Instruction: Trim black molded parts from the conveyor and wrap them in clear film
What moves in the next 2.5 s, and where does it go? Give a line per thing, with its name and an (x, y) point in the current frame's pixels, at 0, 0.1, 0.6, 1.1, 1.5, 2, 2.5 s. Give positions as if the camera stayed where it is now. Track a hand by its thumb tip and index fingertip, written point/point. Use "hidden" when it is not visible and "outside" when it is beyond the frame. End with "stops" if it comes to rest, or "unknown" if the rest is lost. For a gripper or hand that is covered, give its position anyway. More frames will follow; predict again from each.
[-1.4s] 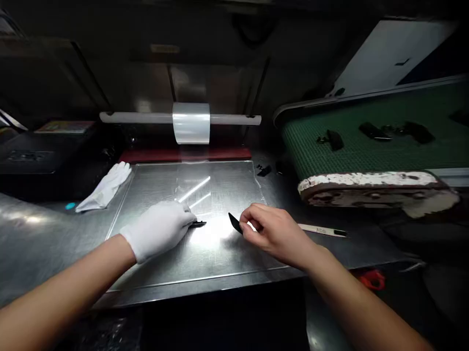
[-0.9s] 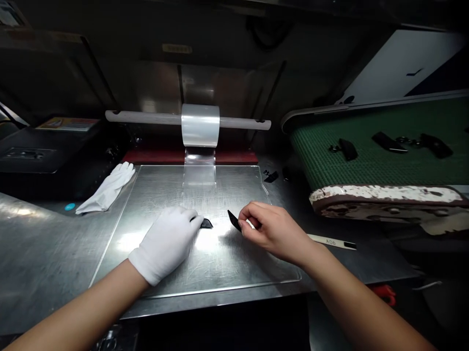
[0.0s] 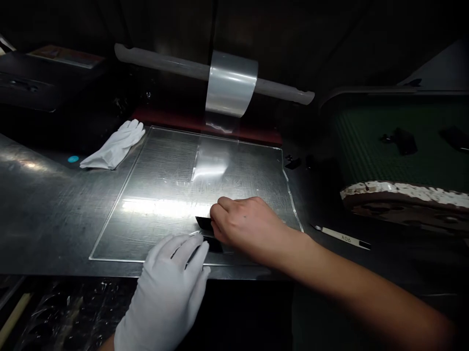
cream-handled trimming knife: (342, 237) (342, 237) (342, 237) (353, 246) (227, 230) (250, 235) (328, 230)
left hand: (202, 262)/(210, 242) (203, 263)/(210, 243) (201, 266)/(209, 246) (181, 232)/(186, 215) (191, 229)/(193, 222) (192, 230)/(192, 223) (205, 250)/(219, 243)
right hand: (222, 218)/(224, 217) (218, 219)/(221, 218) (226, 218)/(229, 219) (346, 246)/(340, 239) (228, 234)/(212, 220) (258, 242)/(243, 232) (342, 241)/(331, 226)

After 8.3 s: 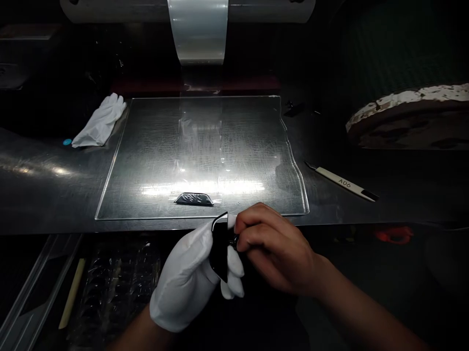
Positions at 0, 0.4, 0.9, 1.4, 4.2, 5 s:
black molded plastic part: (219, 247) (218, 243) (217, 246) (215, 251) (227, 226) (222, 245)
left hand: (211, 227)/(238, 236) (209, 227)/(237, 220) (207, 228)/(236, 223) (204, 232)/(235, 225) (193, 218)/(228, 210) (211, 237)/(241, 224)
right hand: (249, 244)/(240, 251) (245, 245)/(238, 236) (240, 245)/(237, 249) (238, 251)/(237, 255) (252, 236)/(258, 221) (241, 248)/(248, 244)

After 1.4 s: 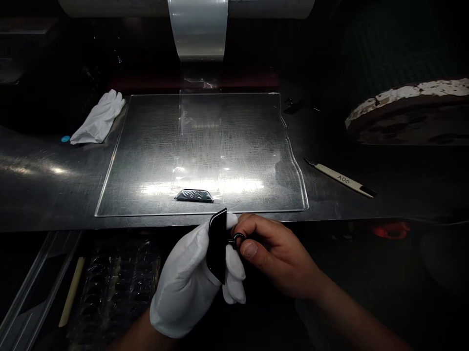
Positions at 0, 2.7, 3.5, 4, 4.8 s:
black molded plastic part: (217, 246) (229, 220) (224, 240) (226, 238) (226, 257)
left hand: (206, 227)/(236, 220) (195, 213)/(229, 205) (212, 232)/(242, 219) (202, 229)/(233, 215) (220, 266)/(236, 238)
right hand: (240, 245)/(238, 249) (255, 227)/(260, 215) (242, 242)/(249, 239) (246, 246)/(244, 238) (244, 252)/(239, 250)

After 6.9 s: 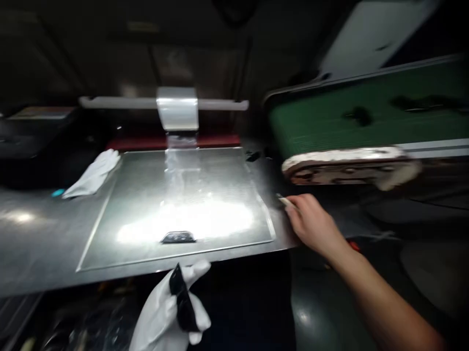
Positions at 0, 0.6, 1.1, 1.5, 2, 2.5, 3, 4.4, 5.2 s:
black molded plastic part: hidden (157, 302) (161, 302) (167, 304) (169, 299) (166, 301) (167, 296) (164, 284) (158, 281)
cream-handled trimming knife: (292, 208) (173, 280) (179, 282) (183, 292) (188, 305) (188, 292) (198, 268) (204, 263) (191, 288)
right hand: (280, 208)/(274, 202) (189, 290)/(164, 281) (191, 292)/(167, 280) (198, 297)/(173, 294) (205, 306)/(176, 300) (202, 297)/(176, 285) (210, 278)/(188, 263) (211, 263)/(196, 253) (208, 286)/(199, 289)

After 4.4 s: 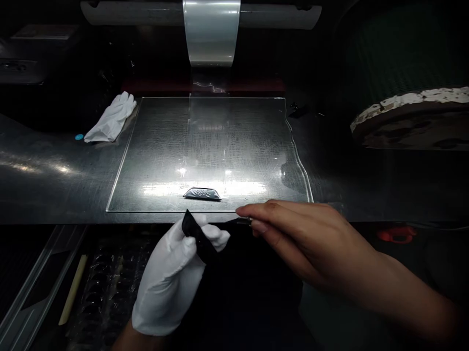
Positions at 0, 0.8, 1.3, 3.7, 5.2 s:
black molded plastic part: (199, 237) (192, 232) (188, 230) (228, 256) (207, 183)
cream-handled trimming knife: (253, 223) (234, 246) (310, 184) (344, 170) (344, 170)
red-handled cutters: (396, 234) (396, 234) hidden (426, 238) (383, 215)
left hand: (199, 231)/(205, 220) (191, 227)/(195, 213) (176, 221)/(184, 210) (253, 258)/(251, 250) (179, 226)/(174, 211)
right hand: (256, 226)/(236, 212) (246, 247)/(234, 248) (301, 189)/(287, 177) (384, 231)/(383, 229) (217, 178)/(223, 180)

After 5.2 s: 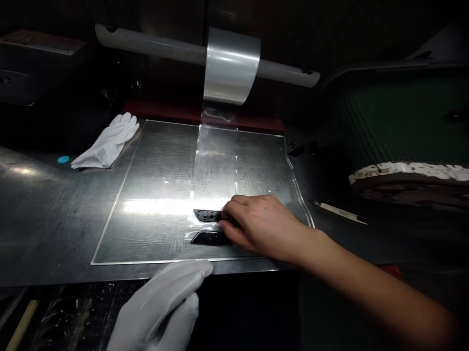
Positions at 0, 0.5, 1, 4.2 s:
cream-handled trimming knife: (340, 212) (350, 221) (218, 227) (358, 234)
right hand: (228, 221)/(234, 222) (345, 220)/(336, 213) (229, 227)/(205, 214) (314, 262)/(300, 255)

